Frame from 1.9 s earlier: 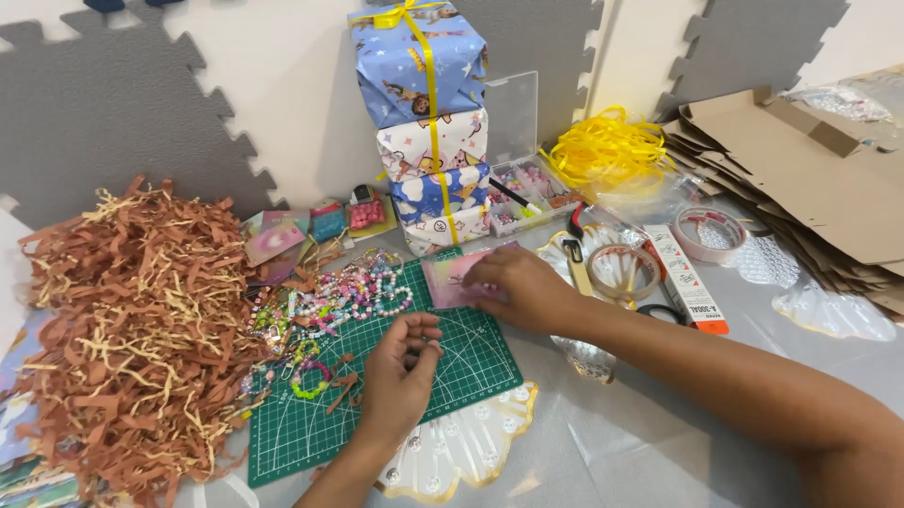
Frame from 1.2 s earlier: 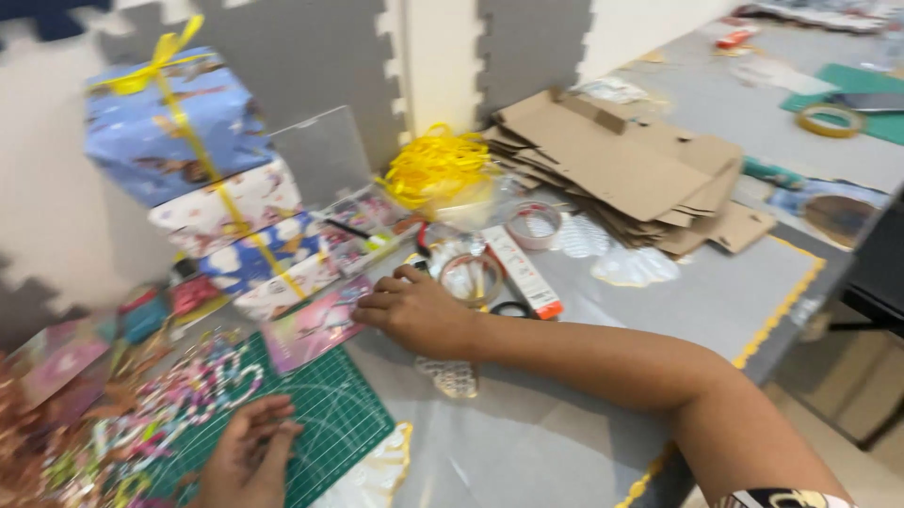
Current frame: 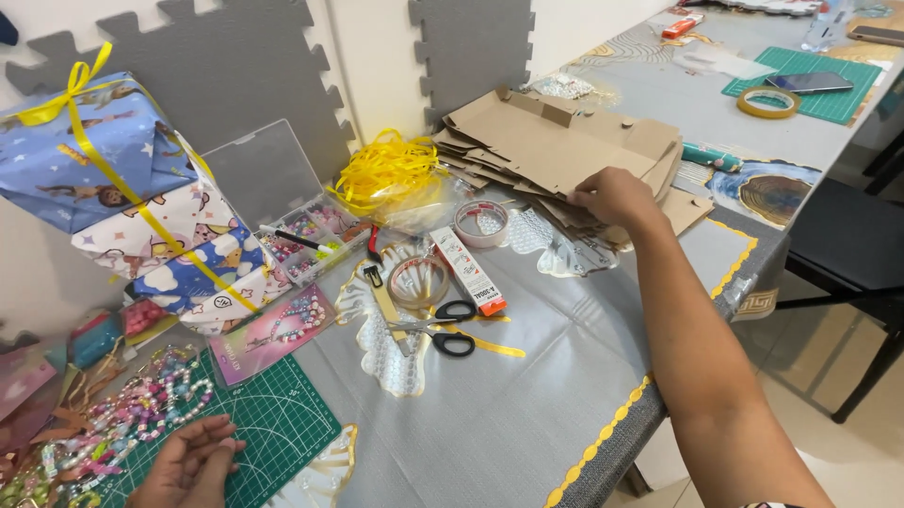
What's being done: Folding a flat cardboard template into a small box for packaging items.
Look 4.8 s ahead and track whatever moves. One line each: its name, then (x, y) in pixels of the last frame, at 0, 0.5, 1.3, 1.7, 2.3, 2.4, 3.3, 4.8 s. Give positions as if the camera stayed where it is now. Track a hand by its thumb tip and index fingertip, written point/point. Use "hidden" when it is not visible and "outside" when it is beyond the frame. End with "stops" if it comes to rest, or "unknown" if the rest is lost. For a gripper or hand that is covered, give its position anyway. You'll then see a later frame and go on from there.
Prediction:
flat brown cardboard box template: (562, 143) (562, 134) (569, 334) (381, 477) (330, 501) (345, 480) (313, 437) (304, 427)
left hand: (233, 441)/(227, 419) (238, 444)/(236, 423) (404, 456)/(322, 391) outside outside outside outside outside
right hand: (571, 197)/(581, 205) (628, 131)/(632, 145) (550, 456)/(548, 434) outside outside outside (429, 426)/(442, 403) (455, 412)/(462, 405)

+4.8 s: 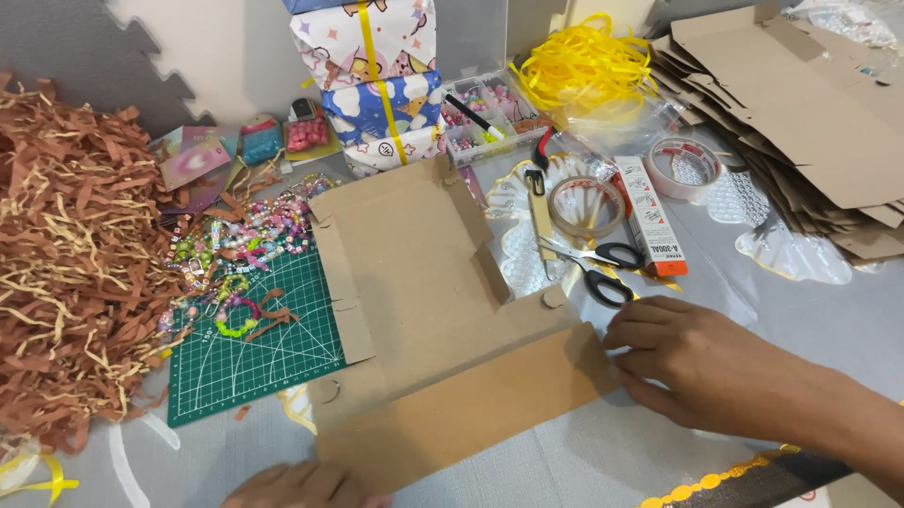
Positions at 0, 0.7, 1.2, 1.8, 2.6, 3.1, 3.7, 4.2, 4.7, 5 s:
flat brown cardboard box template: (431, 317) (428, 313) (420, 318) (426, 317) (414, 325) (413, 316) (423, 299) (426, 289) (450, 327) (446, 328)
left hand: (395, 468)/(368, 466) (457, 473)/(442, 376) (435, 483)/(424, 384) (474, 404)/(397, 297) (439, 382)/(383, 317) (442, 460)/(425, 426) (401, 413)/(369, 305) (314, 321)/(268, 222) (357, 390)/(369, 332) (346, 377)/(333, 299)
right hand: (604, 378)/(610, 373) (537, 462)/(485, 367) (514, 435)/(499, 353) (461, 395)/(449, 286) (489, 356)/(492, 277) (581, 410)/(528, 358) (557, 324)/(541, 312) (544, 247)/(536, 244) (527, 278)/(554, 278) (514, 304)/(554, 255)

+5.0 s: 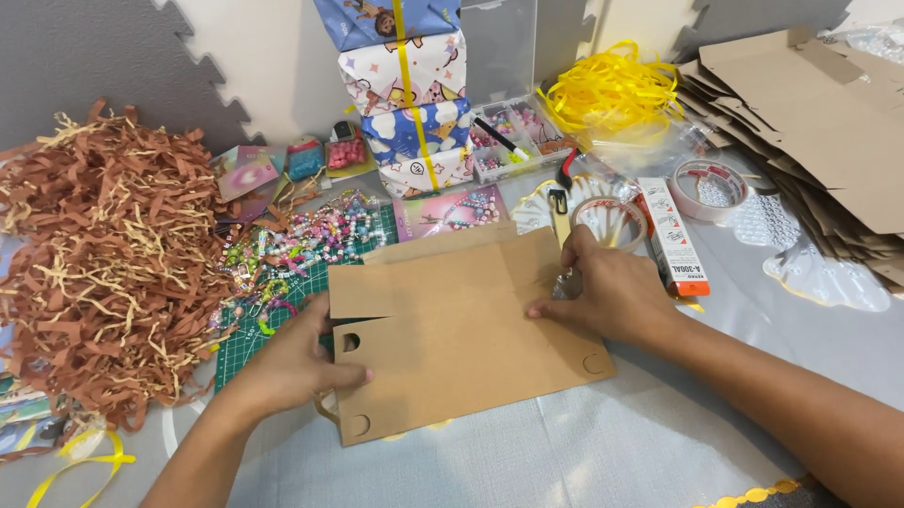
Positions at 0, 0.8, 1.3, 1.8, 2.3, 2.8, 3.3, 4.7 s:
flat brown cardboard box template: (463, 332) (458, 323) (461, 320) (457, 317) (452, 320) (459, 315) (453, 319) (491, 388)
left hand: (368, 372)/(360, 300) (355, 348)/(357, 285) (407, 351)/(393, 293) (473, 387)/(443, 304) (405, 411)/(388, 328) (450, 357)/(424, 288) (435, 402)/(407, 302) (364, 342)/(305, 376)
right hand: (530, 312)/(571, 266) (566, 277)/(565, 256) (552, 291)/(543, 264) (477, 386)/(446, 326) (539, 372)/(500, 314) (448, 391)/(429, 319) (516, 401)/(492, 282) (597, 399)/(575, 406)

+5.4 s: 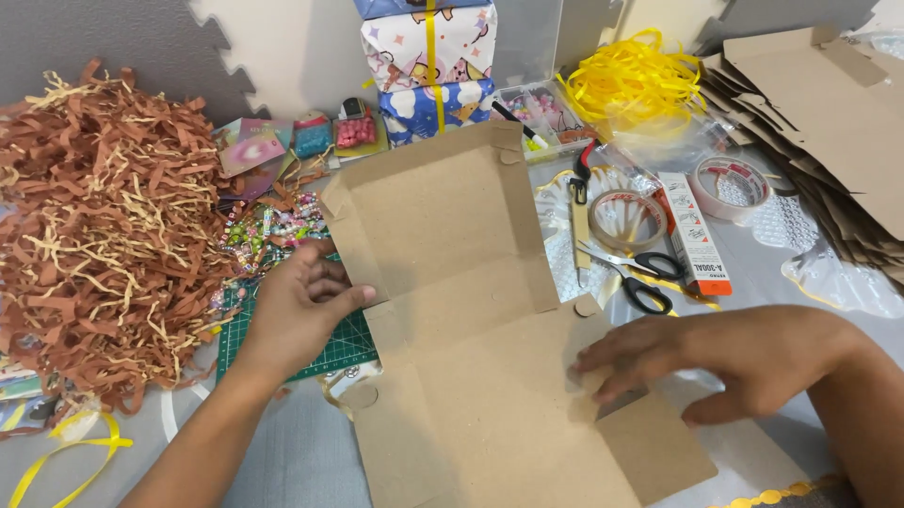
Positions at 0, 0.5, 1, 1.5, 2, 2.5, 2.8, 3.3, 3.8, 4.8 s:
flat brown cardboard box template: (480, 346) (498, 355) (518, 411) (519, 406) (508, 412) (502, 413) (505, 414) (516, 419) (515, 418) (497, 363)
left hand: (372, 291)/(356, 258) (381, 287)/(384, 275) (396, 428)/(419, 413) (482, 414)/(480, 331) (465, 443)/(429, 349) (460, 458)/(405, 356) (446, 477)/(411, 352) (404, 438)/(447, 362) (397, 399)/(441, 364) (392, 326)/(359, 352)
right hand: (677, 410)/(599, 404) (548, 275)/(561, 244) (581, 349)/(556, 356) (521, 404)/(491, 320) (541, 415)/(529, 307) (540, 416)/(546, 307) (556, 416)/(546, 310) (627, 449)/(536, 336) (635, 466)/(534, 342) (567, 278)/(559, 275)

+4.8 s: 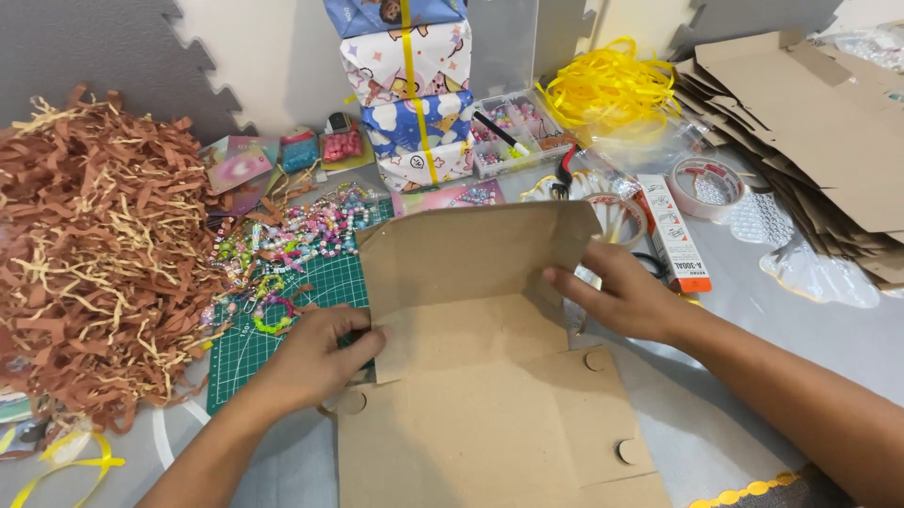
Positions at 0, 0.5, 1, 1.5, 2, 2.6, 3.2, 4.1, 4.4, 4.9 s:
flat brown cardboard box template: (487, 364) (471, 351) (488, 371) (497, 384) (502, 390) (503, 397) (447, 369) (444, 372) (442, 374) (439, 396)
left hand: (383, 332)/(351, 358) (386, 305)/(380, 274) (367, 313)/(394, 309) (430, 346)/(433, 316) (433, 356)/(448, 307) (441, 370)/(423, 315) (410, 322)/(400, 273) (417, 442)/(369, 296) (401, 398)/(403, 316) (379, 328)/(386, 297)
right hand: (552, 278)/(544, 275) (506, 282)/(492, 245) (526, 278)/(510, 275) (526, 282)/(496, 294) (486, 318)/(463, 299) (501, 303)/(500, 285) (423, 261)/(423, 255) (466, 366)/(443, 265) (486, 403)/(433, 286) (495, 306)/(474, 287)

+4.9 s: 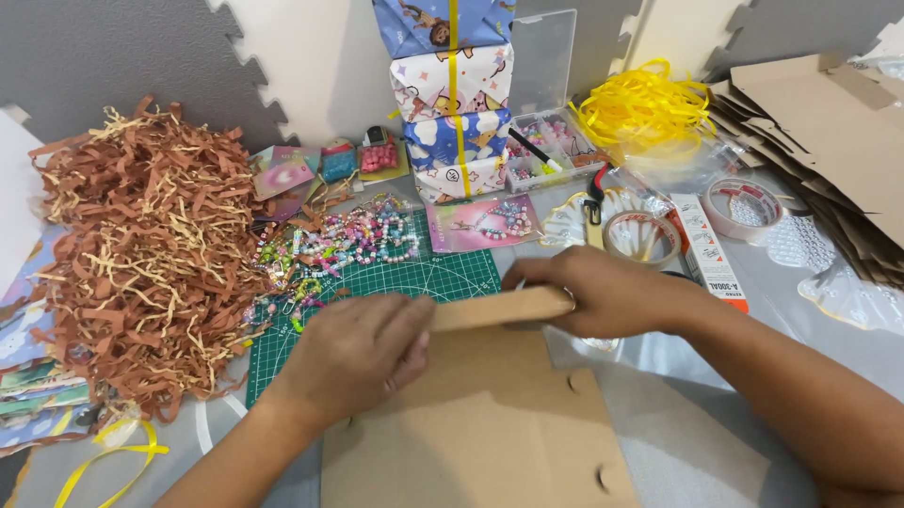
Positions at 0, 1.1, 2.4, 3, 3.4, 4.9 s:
flat brown cardboard box template: (473, 402) (502, 400) (510, 405) (504, 401) (507, 400) (467, 372)
left hand: (418, 333)/(426, 303) (391, 288)/(402, 276) (472, 353)/(415, 299) (473, 330)/(447, 284) (457, 346)/(414, 296) (328, 258)/(332, 257)
right hand: (530, 317)/(508, 298) (518, 257)/(505, 250) (516, 279)/(515, 266) (470, 305)/(451, 274) (522, 292)/(515, 264) (487, 504)/(446, 475)

